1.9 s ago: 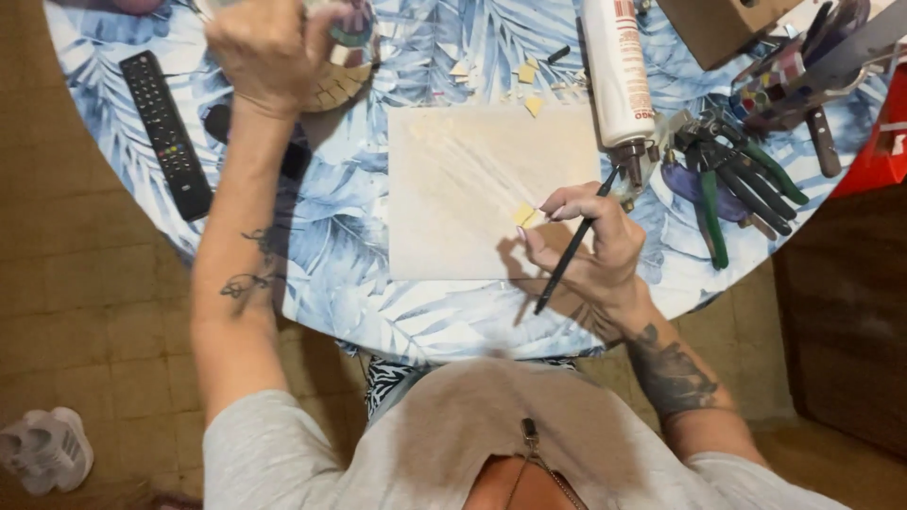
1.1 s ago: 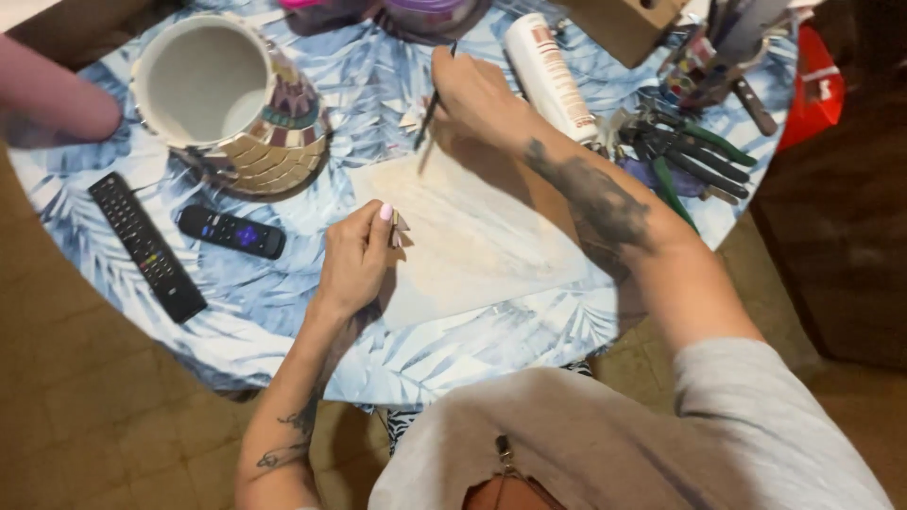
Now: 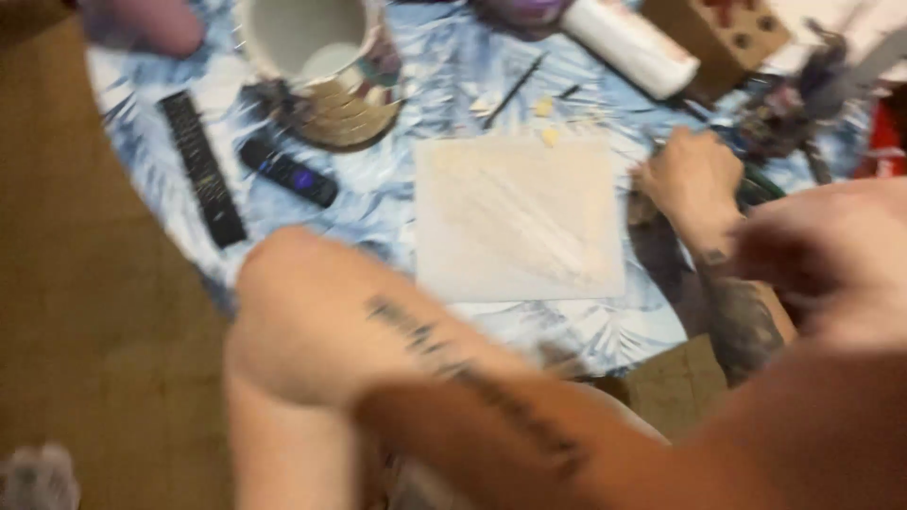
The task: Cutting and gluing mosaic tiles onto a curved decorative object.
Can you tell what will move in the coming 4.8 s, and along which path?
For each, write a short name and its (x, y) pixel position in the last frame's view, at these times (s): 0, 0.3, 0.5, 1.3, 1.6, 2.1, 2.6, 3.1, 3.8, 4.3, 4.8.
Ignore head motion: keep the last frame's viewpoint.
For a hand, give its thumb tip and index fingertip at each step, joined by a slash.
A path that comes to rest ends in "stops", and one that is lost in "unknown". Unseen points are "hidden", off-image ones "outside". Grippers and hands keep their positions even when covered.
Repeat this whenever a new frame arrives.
small yellow mosaic tile: hidden hidden hidden (533, 162) (524, 140) (505, 82) (512, 89) (511, 124) (514, 147) stops
translucent glass cutter: hidden hidden (671, 201) (663, 124) stops
green-handled tile nippers: (758, 184) (758, 184) (758, 184) (759, 198) (760, 170) (575, 92) (576, 96) (569, 135) (571, 151) stops
right hand: (620, 115)/(646, 61) (634, 182)/(687, 135) (659, 204)/(690, 163) (716, 248)/(777, 174) (750, 216)/(793, 140) (593, 126)/(586, 89) (593, 131)/(582, 88) (593, 161)/(581, 139) (597, 176)/(580, 146) (598, 172)/(582, 155) (585, 166)/(587, 160)

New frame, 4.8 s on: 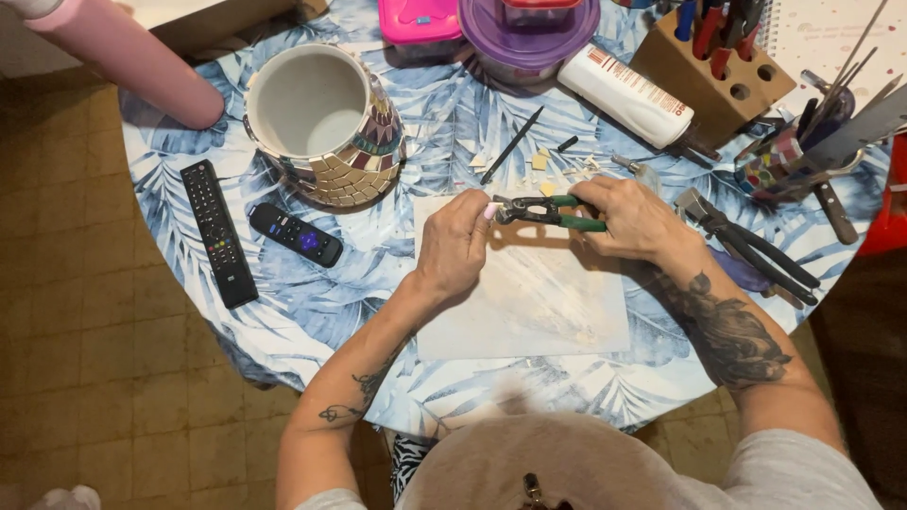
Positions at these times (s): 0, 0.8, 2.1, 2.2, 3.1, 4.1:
right hand: (573, 216)/(575, 210) (573, 217)/(585, 211) (569, 223)/(562, 203) (568, 224)/(566, 208) (568, 225)/(560, 195) (567, 229)/(561, 204)

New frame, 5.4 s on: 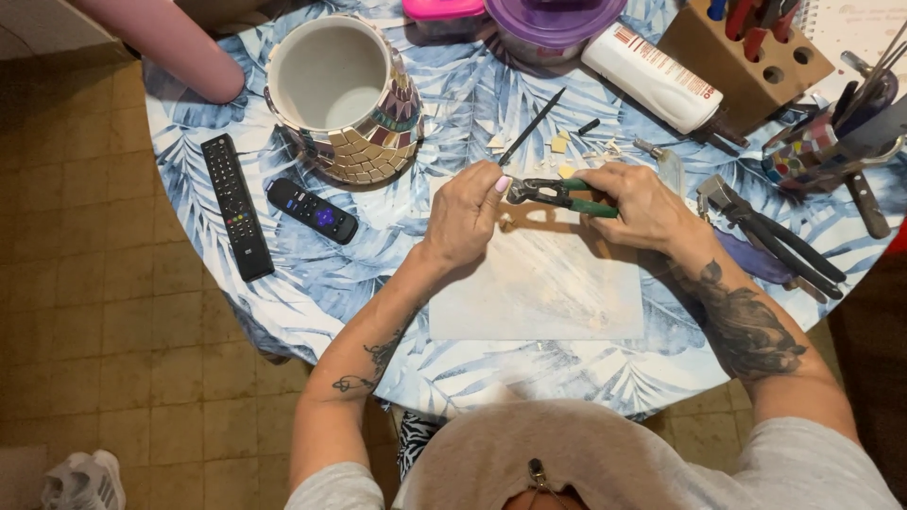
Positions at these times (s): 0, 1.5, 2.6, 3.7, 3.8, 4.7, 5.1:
green-handled tile nippers: (561, 194) (560, 195) (566, 195) (558, 198) (557, 198) (748, 216) (757, 274)
left hand: (499, 178)/(502, 201) (496, 178)/(500, 204) (500, 179)/(500, 205) (499, 185)/(497, 208) (498, 184)/(497, 209) (496, 251)/(487, 274) (444, 323)/(456, 327)
right hand: (588, 213)/(572, 181) (585, 213)/(579, 195) (583, 216)/(570, 184) (581, 218)/(568, 189) (581, 216)/(571, 192) (735, 220)/(789, 199) (617, 275)/(633, 253)

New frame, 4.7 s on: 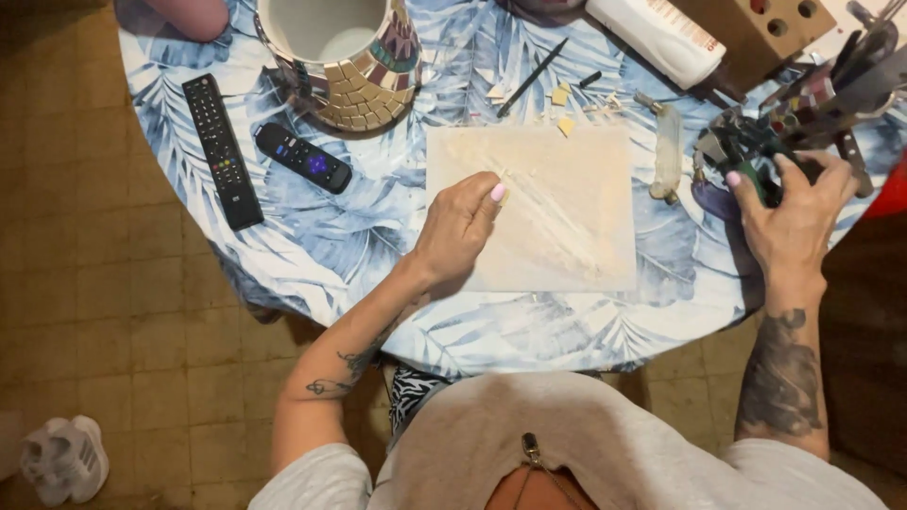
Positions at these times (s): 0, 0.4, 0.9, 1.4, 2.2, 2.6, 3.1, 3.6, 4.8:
small yellow mosaic tile: hidden hidden (403, 112) (455, 189) (509, 269) (513, 245) (529, 224) (529, 236) hidden
pale sandpaper sheet: (530, 208) (530, 208) (568, 127) (534, 215) (527, 210) stops
left hand: (497, 190)/(487, 216) (443, 263)/(453, 272) (397, 128)/(437, 112) (432, 256)/(433, 264) (513, 256)/(500, 279) (514, 230)/(501, 260) (536, 253)/(515, 217) (527, 246)/(524, 225) (543, 349)/(529, 272)
right hand: (731, 172)/(784, 151) (614, 223)/(631, 202) (710, 105)/(695, 99) (628, 253)/(623, 240) (538, 167)/(528, 149) (517, 227)/(530, 255) (532, 224)/(519, 238) (527, 231)/(517, 250) (568, 257)/(577, 260)

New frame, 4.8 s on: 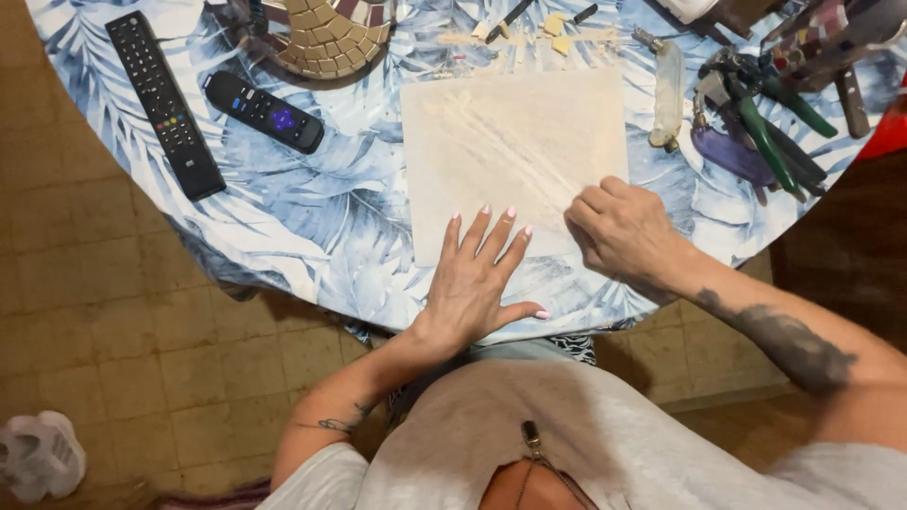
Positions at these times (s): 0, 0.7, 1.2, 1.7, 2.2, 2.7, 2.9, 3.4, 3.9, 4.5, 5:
left hand: (546, 315)/(529, 234) (550, 321)/(530, 234) (549, 323)/(529, 233) (543, 323)/(531, 234) (547, 323)/(534, 234) (548, 321)/(534, 230) (546, 323)/(532, 230) (548, 326)/(532, 232) (552, 289)/(533, 216) (558, 194)/(569, 160) (561, 188)/(571, 162)
right hand: (568, 216)/(577, 219) (539, 200)/(549, 202) (570, 226)/(583, 227) (513, 177)/(526, 178) (466, 133)/(477, 135) (468, 138)/(480, 140) (483, 152)/(498, 153) (453, 108)/(468, 112) (610, 192)/(614, 199) (555, 168)/(558, 208) (557, 178)/(551, 207)

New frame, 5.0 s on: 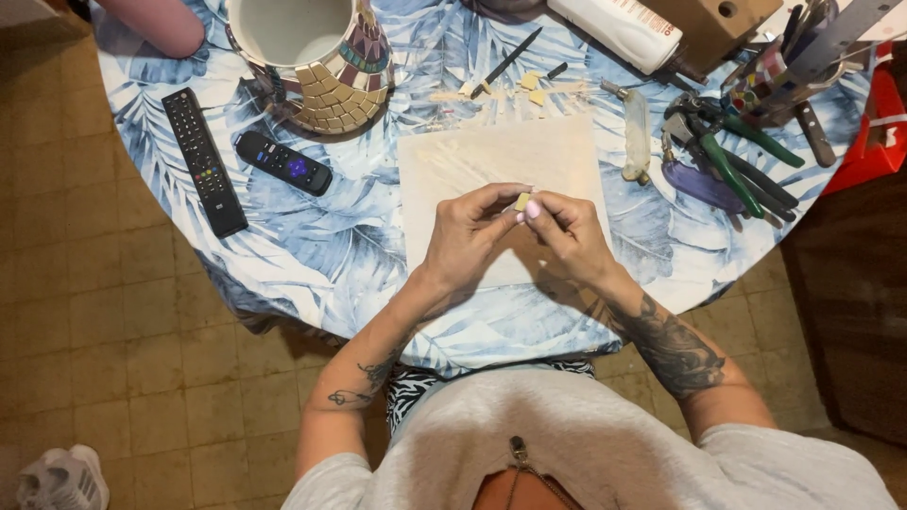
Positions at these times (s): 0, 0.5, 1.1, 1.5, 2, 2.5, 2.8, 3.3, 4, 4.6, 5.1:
left hand: (526, 212)/(533, 190) (520, 215)/(524, 196) (526, 218)/(527, 199) (524, 255)/(516, 227) (525, 308)/(514, 248) (529, 318)/(511, 243) (530, 319)/(513, 243) (526, 322)/(511, 243) (502, 213)/(515, 175) (511, 211)/(514, 186) (501, 215)/(508, 196)
right hand: (526, 205)/(523, 230) (530, 196)/(533, 223) (530, 196)/(534, 223) (544, 206)/(552, 218) (477, 179)/(489, 181) (519, 204)/(529, 204) (492, 187)/(501, 188) (450, 148)/(459, 149) (517, 187)/(521, 209) (513, 207)/(516, 228) (520, 200)/(525, 221)

